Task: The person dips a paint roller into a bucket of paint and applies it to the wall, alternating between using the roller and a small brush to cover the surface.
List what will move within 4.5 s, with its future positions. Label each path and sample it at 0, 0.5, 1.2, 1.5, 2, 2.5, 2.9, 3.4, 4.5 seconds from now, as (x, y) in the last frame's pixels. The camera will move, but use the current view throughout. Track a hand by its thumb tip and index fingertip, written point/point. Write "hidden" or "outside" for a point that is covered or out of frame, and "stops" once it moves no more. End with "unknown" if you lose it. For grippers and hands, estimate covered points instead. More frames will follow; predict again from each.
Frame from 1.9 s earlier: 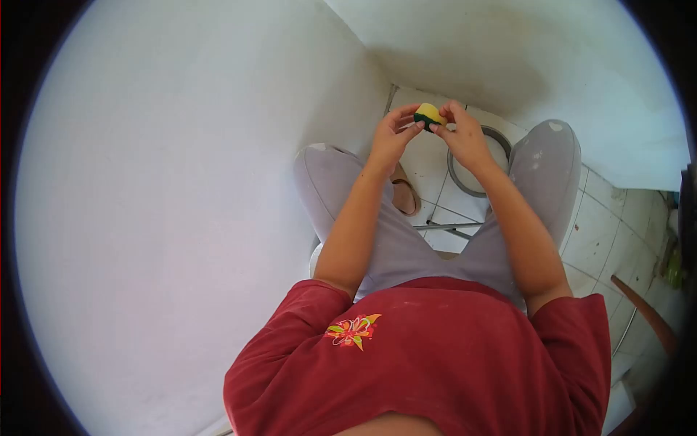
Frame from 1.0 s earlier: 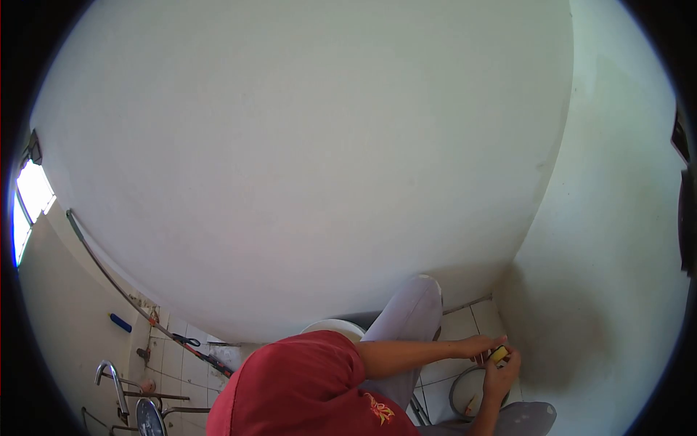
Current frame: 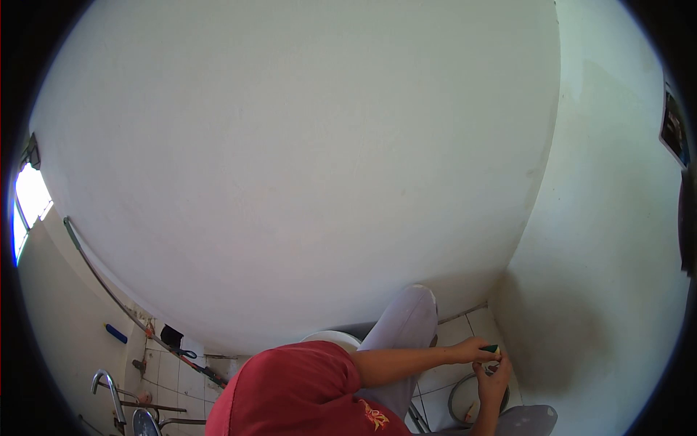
round yellow and green sponge: (492, 352) (499, 359) (493, 356) (519, 363) (508, 350) (500, 352) (494, 345) (599, 319) hidden
left hand: (497, 357)/(488, 360) (501, 355)/(498, 369) (489, 359)/(486, 361) (499, 357)/(498, 359) (498, 353)/(498, 355) (493, 357)/(497, 350) (491, 354)/(486, 351) (496, 368)/(492, 376) (478, 384)/(477, 375)
right hand: (476, 367)/(503, 351) (483, 364)/(508, 350) (479, 361)/(497, 350) (509, 363)/(533, 353) (510, 356)/(530, 339) (496, 356)/(506, 350) (491, 362)/(502, 344) (590, 341)/(605, 313) unknown

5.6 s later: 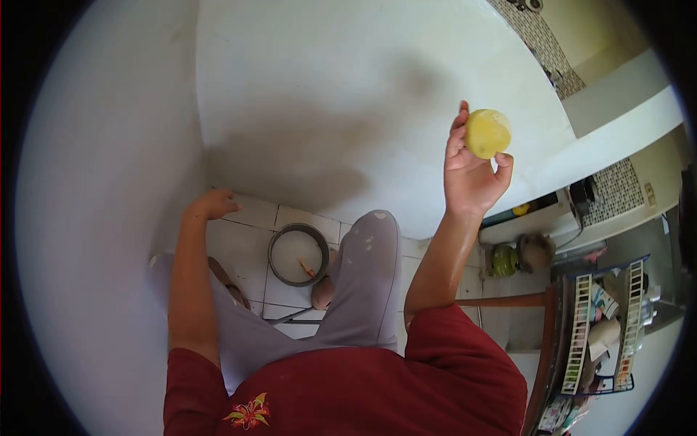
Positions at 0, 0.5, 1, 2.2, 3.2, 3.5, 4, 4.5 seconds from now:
round yellow and green sponge: (487, 133) (361, 198) (282, 231) (329, 233) (289, 265) (289, 265) (289, 265) hidden
paint roller with blue handle: hidden hidden hidden hidden (232, 420) (232, 420) (230, 428) (214, 417)
left hand: (240, 210)/(230, 201) (234, 210)/(225, 195) (234, 211)/(224, 201) (188, 203)/(192, 190) outside/(210, 435) (264, 423)/(245, 423) outside outside
right hand: (505, 152)/(482, 113) (371, 200)/(369, 179) (279, 239)/(289, 223) (332, 233)/(335, 221) (291, 246)/(301, 245) (294, 256)/(302, 252) (285, 269)/(287, 263) (281, 273)/(282, 269)

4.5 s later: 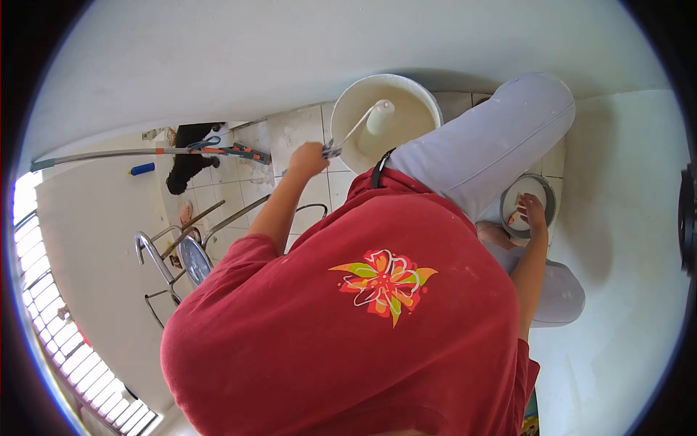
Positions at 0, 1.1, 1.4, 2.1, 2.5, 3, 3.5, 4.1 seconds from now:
paint roller with blue handle: (354, 129) (407, 122) (389, 131) (403, 126) (403, 135) (410, 127) stops
left hand: (326, 162)/(319, 155) (401, 144)/(398, 142) (382, 136)/(374, 132) (396, 139)/(391, 136) (391, 106)/(384, 108) (412, 142)/(404, 145) (389, 142)/(384, 134) (395, 132)/(396, 130)

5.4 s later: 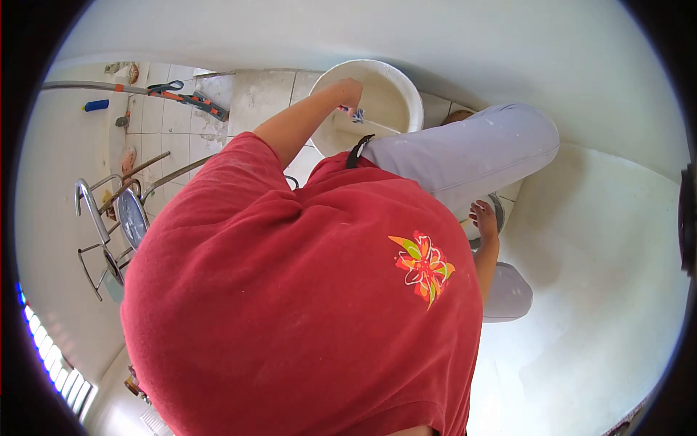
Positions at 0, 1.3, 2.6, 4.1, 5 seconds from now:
paint roller with blue handle: (368, 120) (378, 118) (344, 108) (578, 298) (554, 274)
left hand: (347, 116)/(347, 111) (362, 110)/(362, 102) (311, 137)/(310, 134) (523, 289)/(532, 287) (533, 189)/(532, 187)
right hand: (472, 204)/(475, 200) (472, 209)/(475, 206) (476, 189)/(483, 184) (554, 298)/(564, 289) (549, 267)/(536, 270)

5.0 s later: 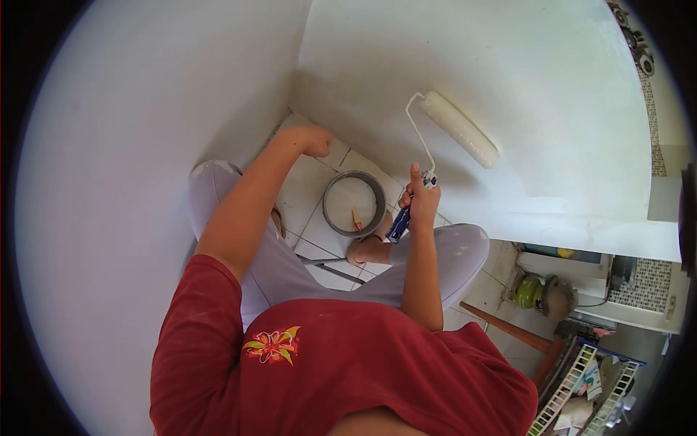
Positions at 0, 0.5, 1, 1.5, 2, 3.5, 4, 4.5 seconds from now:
paint roller with blue handle: (429, 156) (424, 150) (404, 152) (386, 155) (371, 161) (384, 159) (460, 151) (419, 139)
left hand: (319, 156)/(320, 151) (321, 154)/(321, 153) (323, 151)/(322, 152) (327, 152)/(327, 153) (334, 158)/(333, 159) (340, 226)/(343, 215) (335, 235)/(334, 227) (344, 229)/(345, 219)
right hand: (418, 164)/(417, 182) (411, 157)/(414, 177) (393, 157)/(397, 175) (380, 153)/(382, 173) (360, 160)/(364, 167) (382, 154)/(384, 169) (478, 156)/(451, 157) (426, 135)/(408, 136)

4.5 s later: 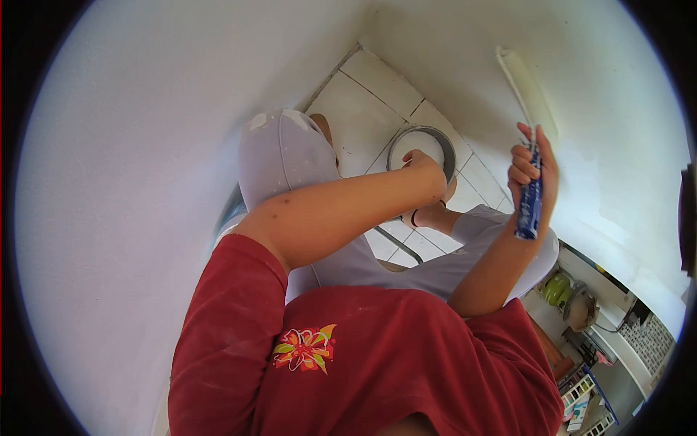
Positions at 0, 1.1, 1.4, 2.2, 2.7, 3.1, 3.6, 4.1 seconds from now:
paint roller with blue handle: (533, 133) (448, 103) (517, 114) (461, 57) (406, 71) (394, 76) (466, 82) (470, 160)
left hand: (418, 201)/(419, 188) (399, 197)/(395, 184) (403, 187)/(402, 178) (411, 207)/(411, 192) (397, 214)/(390, 200) (398, 208)/(394, 188) (404, 227)/(405, 221) (420, 198)/(440, 172)
right hand: (543, 132)/(521, 125) (441, 107)/(447, 113) (513, 122)/(513, 124) (433, 68)/(442, 60) (389, 78)/(392, 79) (385, 76)/(386, 77) (449, 100)/(454, 90) (469, 200)/(473, 193)

